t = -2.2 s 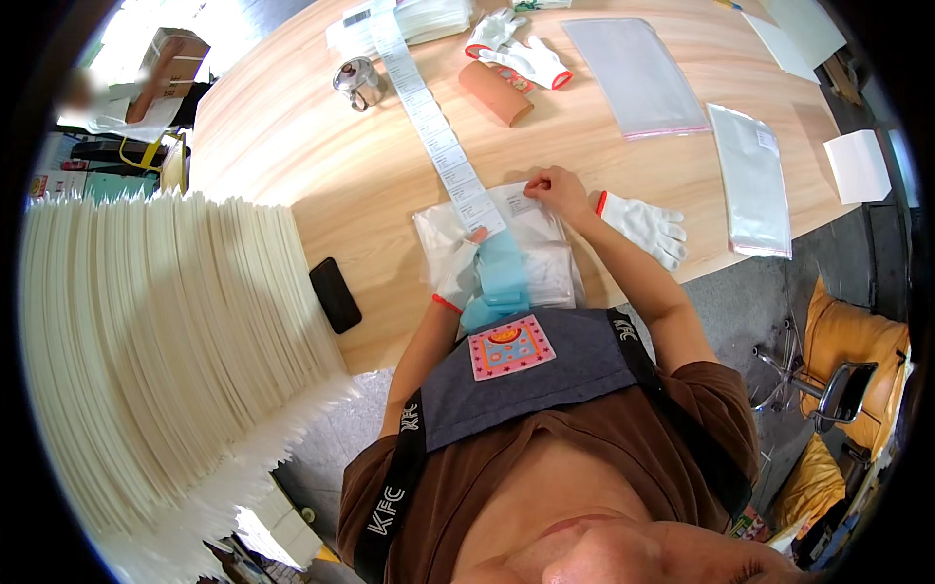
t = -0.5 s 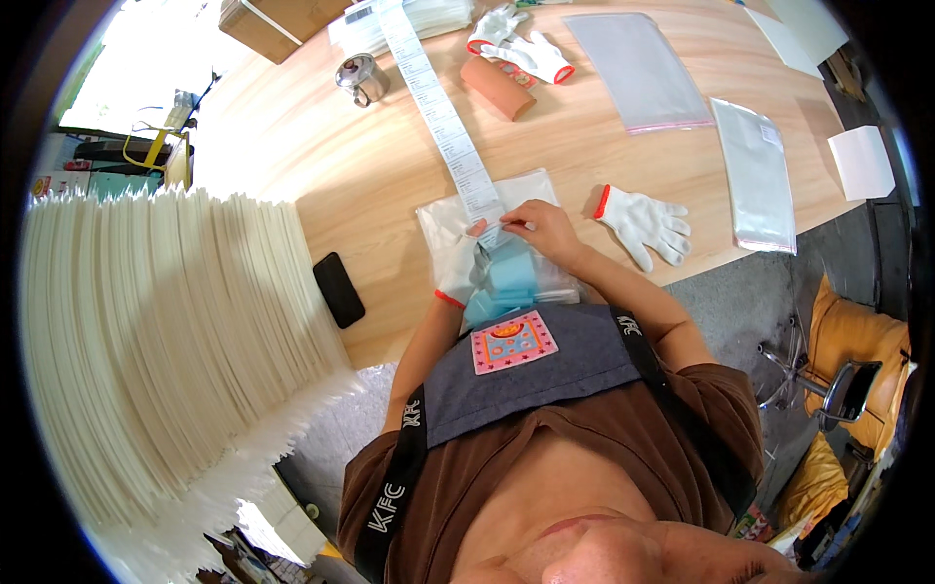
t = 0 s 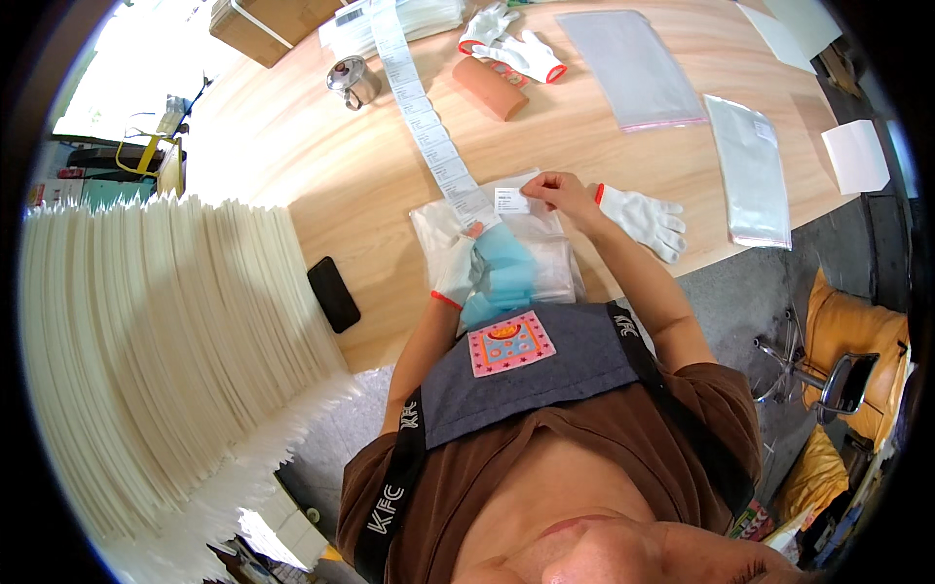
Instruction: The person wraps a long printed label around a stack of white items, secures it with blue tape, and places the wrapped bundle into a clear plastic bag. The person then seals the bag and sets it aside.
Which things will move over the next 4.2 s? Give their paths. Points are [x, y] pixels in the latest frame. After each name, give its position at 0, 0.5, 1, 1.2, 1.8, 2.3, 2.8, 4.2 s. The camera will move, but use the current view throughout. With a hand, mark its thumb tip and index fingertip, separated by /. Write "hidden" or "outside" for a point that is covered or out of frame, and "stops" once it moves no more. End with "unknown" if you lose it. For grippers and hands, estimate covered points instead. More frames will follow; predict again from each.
long label strip with blue backing: [437, 147] [443, 146] [444, 146] [443, 145] [440, 147] [458, 147] [431, 147] [434, 145]
white printed sticker: hidden hidden hidden hidden hidden [486, 238] [509, 210] [515, 196]
clear plastic bag: [488, 225] [488, 225] [488, 225] [492, 227] [510, 286] hidden hidden hidden
right hand: [525, 196]/[526, 198] [529, 188]/[533, 184] [528, 190]/[530, 180] [531, 182]/[535, 181] [538, 275]/[534, 272] [504, 232]/[505, 224] [523, 202]/[521, 204] [534, 183]/[532, 166]

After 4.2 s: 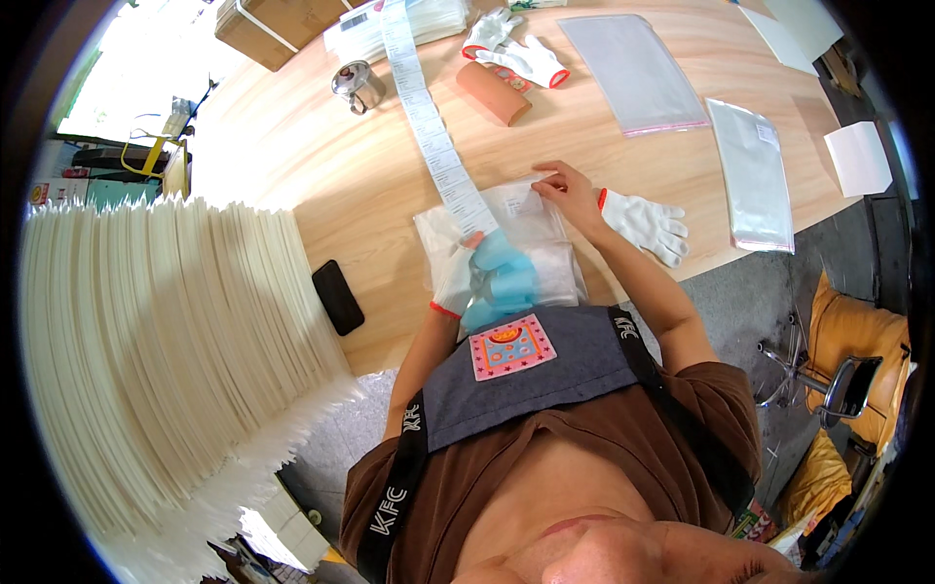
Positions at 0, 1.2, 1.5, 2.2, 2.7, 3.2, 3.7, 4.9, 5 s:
long label strip with blue backing: [437, 150] [468, 154] [447, 153] [450, 151] [449, 151] [451, 154] [460, 153] [451, 153] [450, 151]
white printed sticker: hidden [492, 247] [511, 217] [520, 201] [521, 201] hidden hidden hidden hidden
white printed sticker: hidden hidden hidden hidden hidden hidden [485, 231] [522, 199] [521, 198]
clear plastic bag: hidden [491, 228] [491, 228] [491, 228] [493, 232] [512, 287] hidden hidden hidden
right hand: [536, 188]/[534, 171] [504, 247]/[507, 242] [524, 207]/[524, 210] [532, 196]/[533, 184] [530, 192]/[534, 185] [542, 274]/[537, 272] [506, 235]/[503, 227] [531, 193]/[534, 188] [531, 194]/[535, 186]

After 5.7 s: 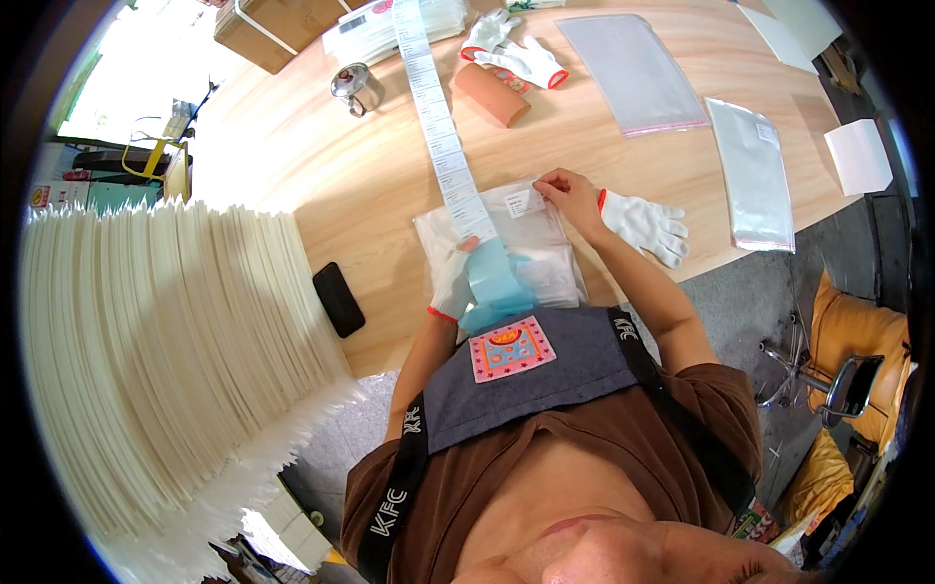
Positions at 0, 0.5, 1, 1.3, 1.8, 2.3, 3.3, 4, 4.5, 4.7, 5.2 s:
long label strip with blue backing: [444, 152] [447, 153] [466, 154] [452, 157] [452, 156] [450, 153] [468, 153] stops
white printed sticker: hidden hidden [490, 241] [494, 228] [520, 200] [520, 201] hidden hidden hidden hidden hidden
white printed sticker: hidden hidden hidden hidden hidden hidden [491, 228] [509, 215] [520, 201] stops
clear plastic bag: [494, 234] [511, 291] hidden hidden hidden hidden hidden hidden hidden hidden hidden
right hand: [539, 185]/[538, 187] [543, 278]/[540, 279] [504, 243]/[502, 233] [515, 236]/[516, 233] [529, 191]/[532, 188] [530, 198]/[529, 185] [513, 227]/[509, 218] [525, 208]/[527, 209] [527, 195]/[532, 192] [528, 198]/[530, 188] [533, 185]/[534, 180]

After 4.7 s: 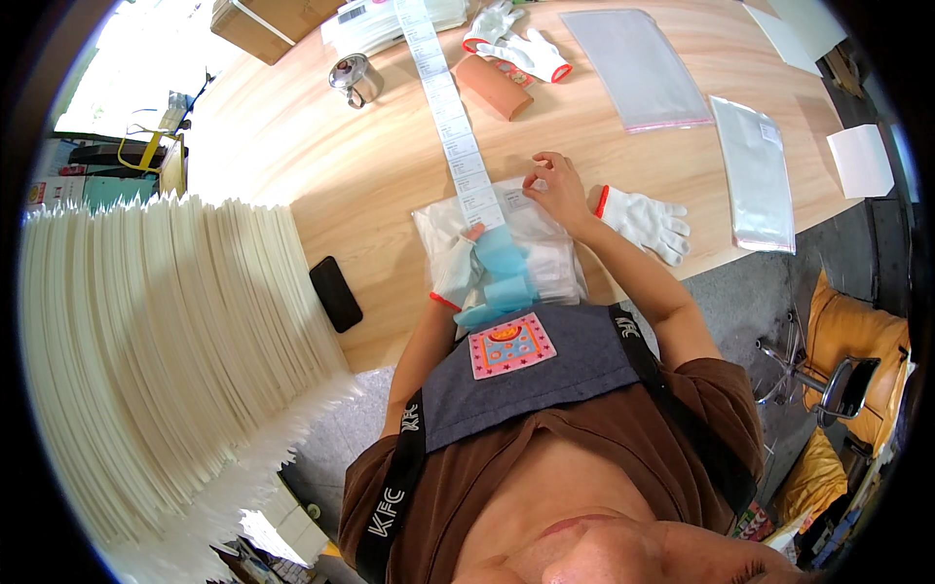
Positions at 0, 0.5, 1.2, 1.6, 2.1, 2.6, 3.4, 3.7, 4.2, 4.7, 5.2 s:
white printed sticker: hidden hidden hidden [486, 227] [494, 244] [521, 191] [518, 194] [518, 197] hidden hidden hidden
clear plastic bag: hidden hidden [491, 223] [491, 223] [491, 223] [491, 223] [491, 223] [492, 227] [509, 276] hidden hidden
right hand: [528, 192]/[530, 182] [533, 179]/[534, 174] [521, 233]/[519, 230] [504, 232]/[501, 221] [510, 249]/[511, 244] [529, 185]/[532, 185] [526, 197]/[529, 180] [527, 184]/[531, 183] [535, 223]/[532, 222] [508, 220]/[506, 207] [501, 240]/[505, 234]

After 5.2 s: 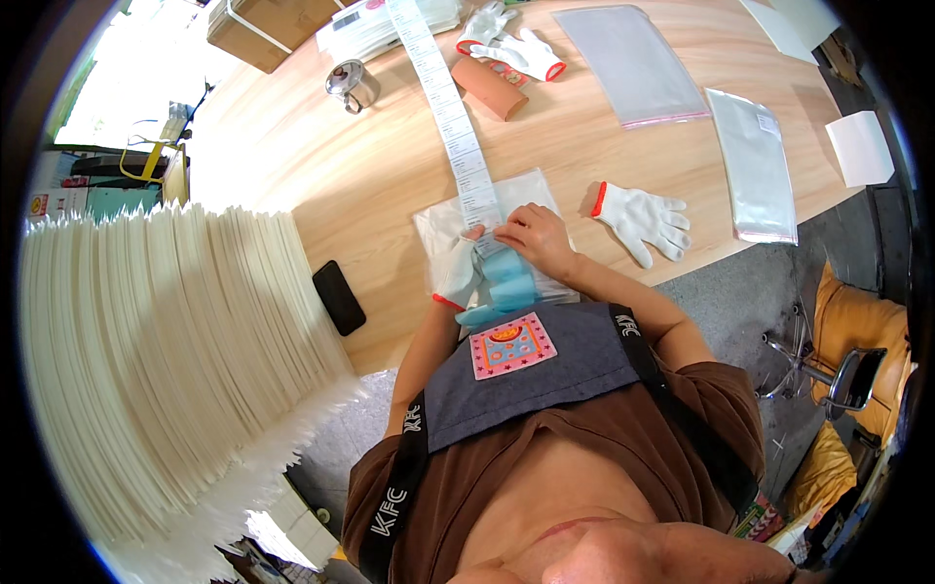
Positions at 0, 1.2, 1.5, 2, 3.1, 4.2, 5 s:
long label strip with blue backing: [463, 149] [452, 153] [452, 150] [450, 151] [446, 150] [443, 147] [457, 148]
white printed sticker: [489, 239] [518, 196] [518, 198] hidden hidden hidden hidden
clear plastic bag: [491, 223] [491, 223] [492, 228] [511, 286] hidden hidden hidden
right hand: [501, 241]/[505, 235] [528, 193]/[528, 180] [527, 189]/[530, 183] [533, 271]/[534, 270] [529, 190]/[532, 190] [533, 180]/[532, 171] [504, 229]/[502, 218]

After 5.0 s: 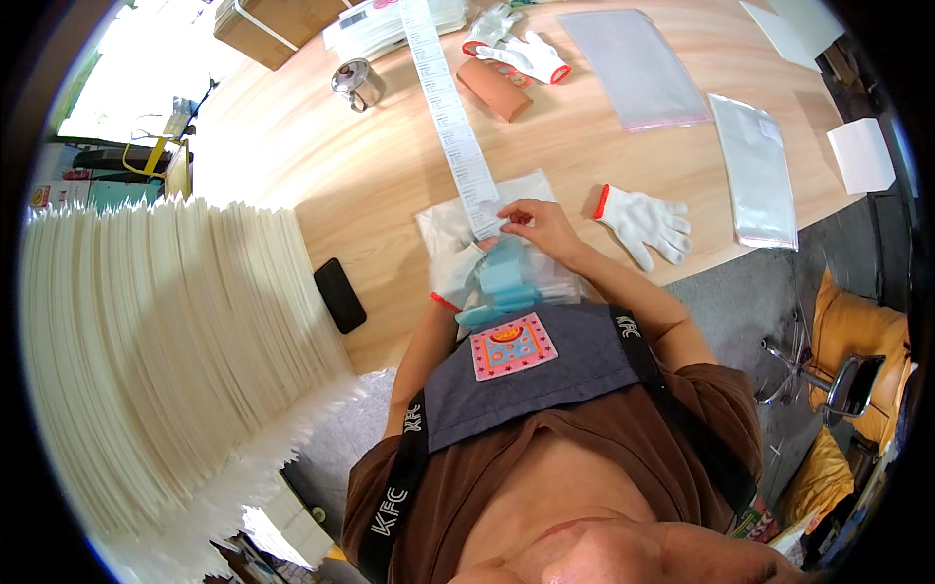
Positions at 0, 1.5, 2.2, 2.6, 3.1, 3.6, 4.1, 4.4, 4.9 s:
white printed sticker: [488, 228] [520, 197] hidden hidden hidden hidden hidden hidden hidden
white printed sticker: hidden hidden hidden [491, 223] [495, 239] [523, 197] [524, 198] [521, 199] hidden
clear plastic bag: [492, 223] [493, 230] [512, 285] hidden hidden hidden hidden hidden hidden
clear plastic bag: hidden hidden [494, 226] [494, 226] [494, 226] [494, 226] [494, 226] [495, 229] [514, 285]
left hand: [487, 234]/[488, 225] [479, 232]/[483, 227] [467, 228]/[475, 215] [487, 234]/[487, 222] [472, 229]/[482, 226] [479, 232]/[485, 231] [481, 228]/[486, 226] [479, 231]/[485, 229] [471, 226]/[478, 219]
right hand: [506, 231]/[504, 219] [529, 198]/[530, 185] [537, 272]/[537, 272] [509, 227]/[506, 214] [513, 249]/[514, 244] [531, 186]/[535, 184] [534, 187]/[536, 173] [535, 187]/[537, 165] [541, 272]/[545, 275]

